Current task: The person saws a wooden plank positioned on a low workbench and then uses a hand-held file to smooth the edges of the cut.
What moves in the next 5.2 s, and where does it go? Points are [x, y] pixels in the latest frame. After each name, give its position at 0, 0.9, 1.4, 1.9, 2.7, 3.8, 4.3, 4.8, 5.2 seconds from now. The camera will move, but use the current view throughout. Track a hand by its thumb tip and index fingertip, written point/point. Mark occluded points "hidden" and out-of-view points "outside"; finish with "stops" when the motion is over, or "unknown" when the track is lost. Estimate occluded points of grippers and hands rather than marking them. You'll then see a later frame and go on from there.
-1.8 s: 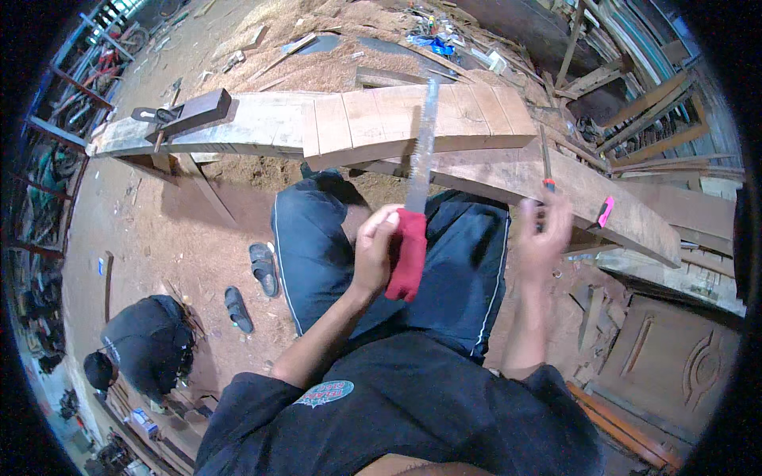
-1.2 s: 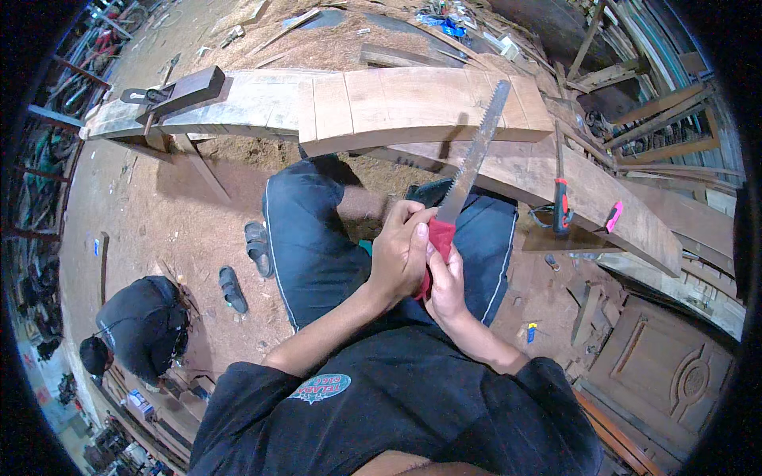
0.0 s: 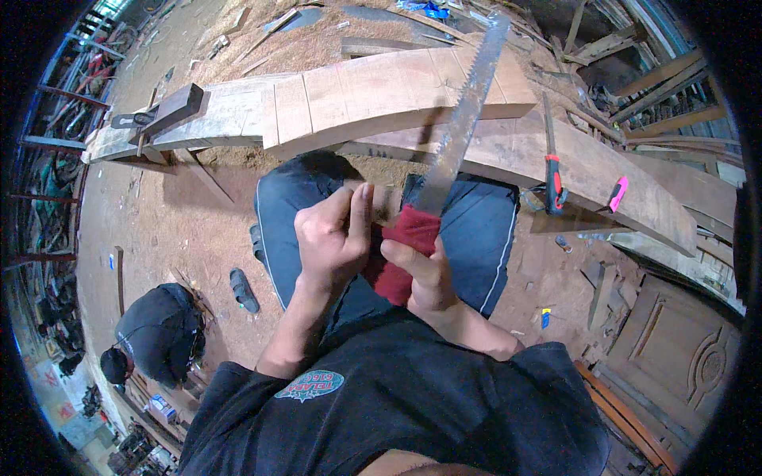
hand saw with red cloth-wrapped handle: [443, 173] [461, 188] [447, 188] [450, 186] [451, 200] [423, 169] [456, 167] [476, 159] [552, 186]
left hand: [368, 185]/[362, 210] [370, 206]/[358, 237] [381, 204]/[371, 233] [391, 197]/[395, 232] [388, 215]/[410, 172] [398, 196]/[413, 211] [432, 225]/[432, 197] [445, 217]/[444, 188] [465, 260]/[496, 213]
right hand: [384, 246]/[388, 228] [386, 277]/[379, 233] [421, 229]/[380, 220] [427, 226]/[405, 208] [423, 282]/[422, 171] [415, 239]/[420, 197] [445, 220]/[434, 192] [456, 208]/[469, 172] [473, 213]/[495, 170]

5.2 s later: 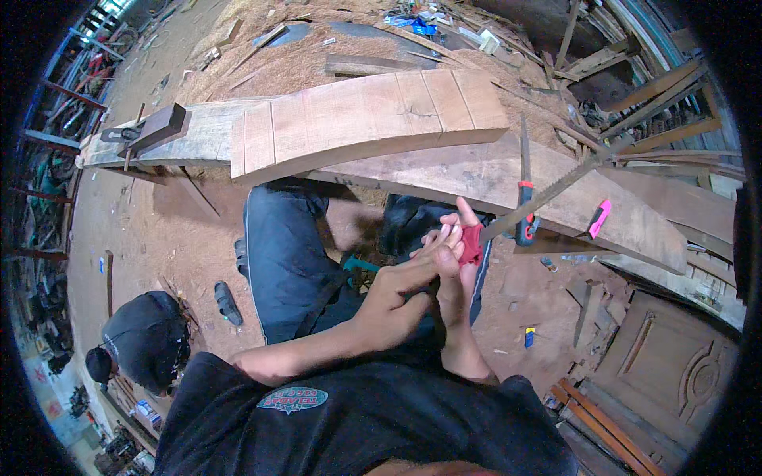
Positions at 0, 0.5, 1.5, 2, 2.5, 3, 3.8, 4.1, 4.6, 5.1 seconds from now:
hand saw with red cloth-wrapped handle: [518, 215] [499, 198] [447, 152] [442, 152] [438, 167] [439, 159] [440, 192] [436, 184] [435, 183] [421, 145]
left hand: [423, 292]/[455, 245] [379, 267]/[410, 227] [367, 151]/[333, 82] [366, 155]/[335, 83] [362, 150]/[334, 82] [358, 151]/[332, 83] [352, 147]/[327, 81] [352, 147]/[328, 80] [357, 152]/[327, 81] [359, 152]/[331, 83]
right hand: [430, 246]/[461, 198] [455, 241]/[448, 230] [454, 182]/[459, 146] [453, 179]/[452, 151] [449, 193]/[449, 159] [444, 183]/[443, 149] [448, 229]/[449, 193] [441, 223]/[442, 186] [440, 219]/[443, 181] [429, 163]/[431, 130]

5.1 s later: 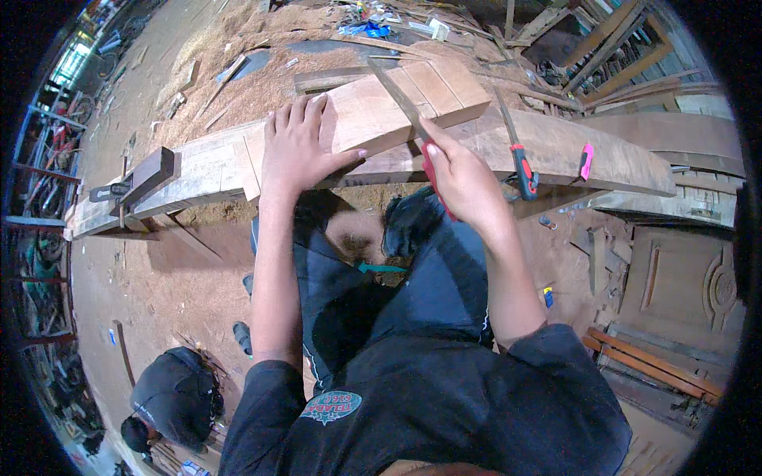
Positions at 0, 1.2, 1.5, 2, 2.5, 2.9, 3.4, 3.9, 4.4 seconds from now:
hand saw with red cloth-wrapped handle: [423, 132] [416, 118] [429, 142] [429, 149] [425, 138] [420, 130] [427, 136] stops
curved wooden plank with scored lines: [361, 119] [356, 119] [357, 123] [358, 129] stops
left hand: [362, 153]/[321, 94] [364, 150]/[321, 92] [362, 159]/[322, 97] [389, 158]/[347, 86] stops
right hand: [434, 146]/[427, 118] [425, 134]/[420, 106] [440, 164]/[434, 130] [442, 178]/[437, 143] [437, 161]/[432, 130] [430, 150]/[424, 118] [434, 161]/[430, 128] [435, 156]/[430, 123] [435, 164]/[430, 131]

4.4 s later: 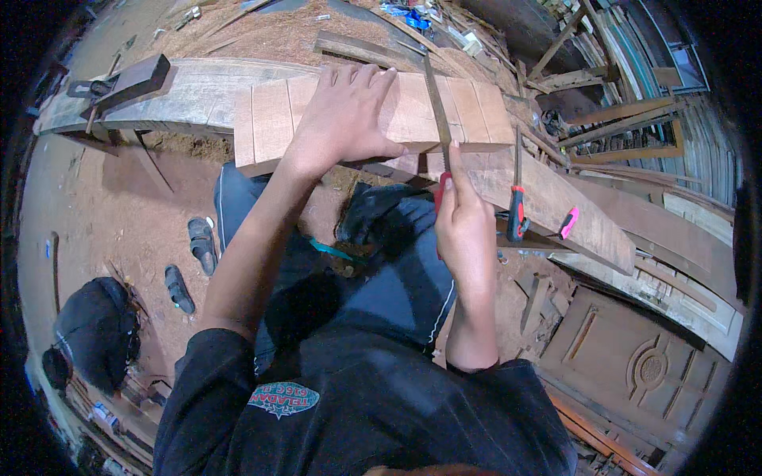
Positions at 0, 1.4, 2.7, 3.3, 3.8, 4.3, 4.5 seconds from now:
hand saw with red cloth-wrapped handle: [446, 150] [448, 155] [449, 139] [439, 117] [443, 119] [444, 131] [444, 141]
right hand: [446, 178]/[453, 144] [449, 181]/[456, 144] [451, 168]/[458, 129] [440, 135]/[446, 103] [446, 142]/[451, 108] [448, 157]/[456, 124] [446, 167]/[452, 132]

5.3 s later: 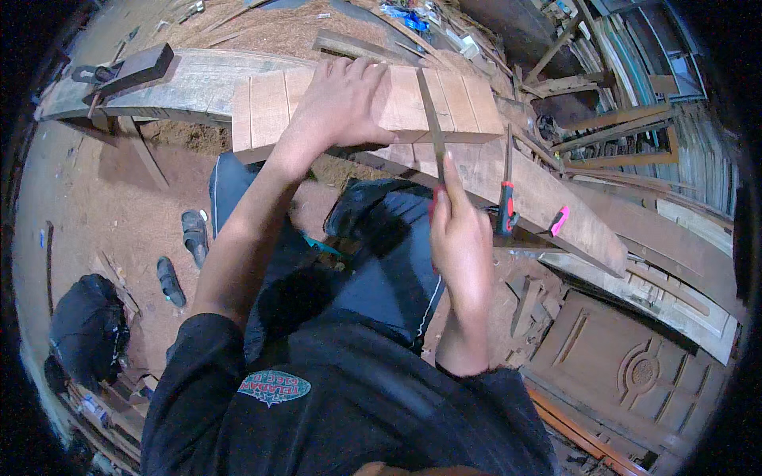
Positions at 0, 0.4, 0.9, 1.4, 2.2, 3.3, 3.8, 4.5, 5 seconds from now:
hand saw with red cloth-wrapped handle: [441, 164] [443, 164] [441, 140] [430, 103] [449, 181] [433, 119] [434, 115] [438, 144] [430, 131]
right hand: [442, 193]/[449, 157] [444, 195]/[450, 163] [439, 162]/[446, 133] [434, 121]/[437, 95] [446, 214]/[457, 175] [432, 157]/[441, 122] [432, 149]/[437, 115] [435, 175]/[442, 139] [425, 162]/[433, 126]

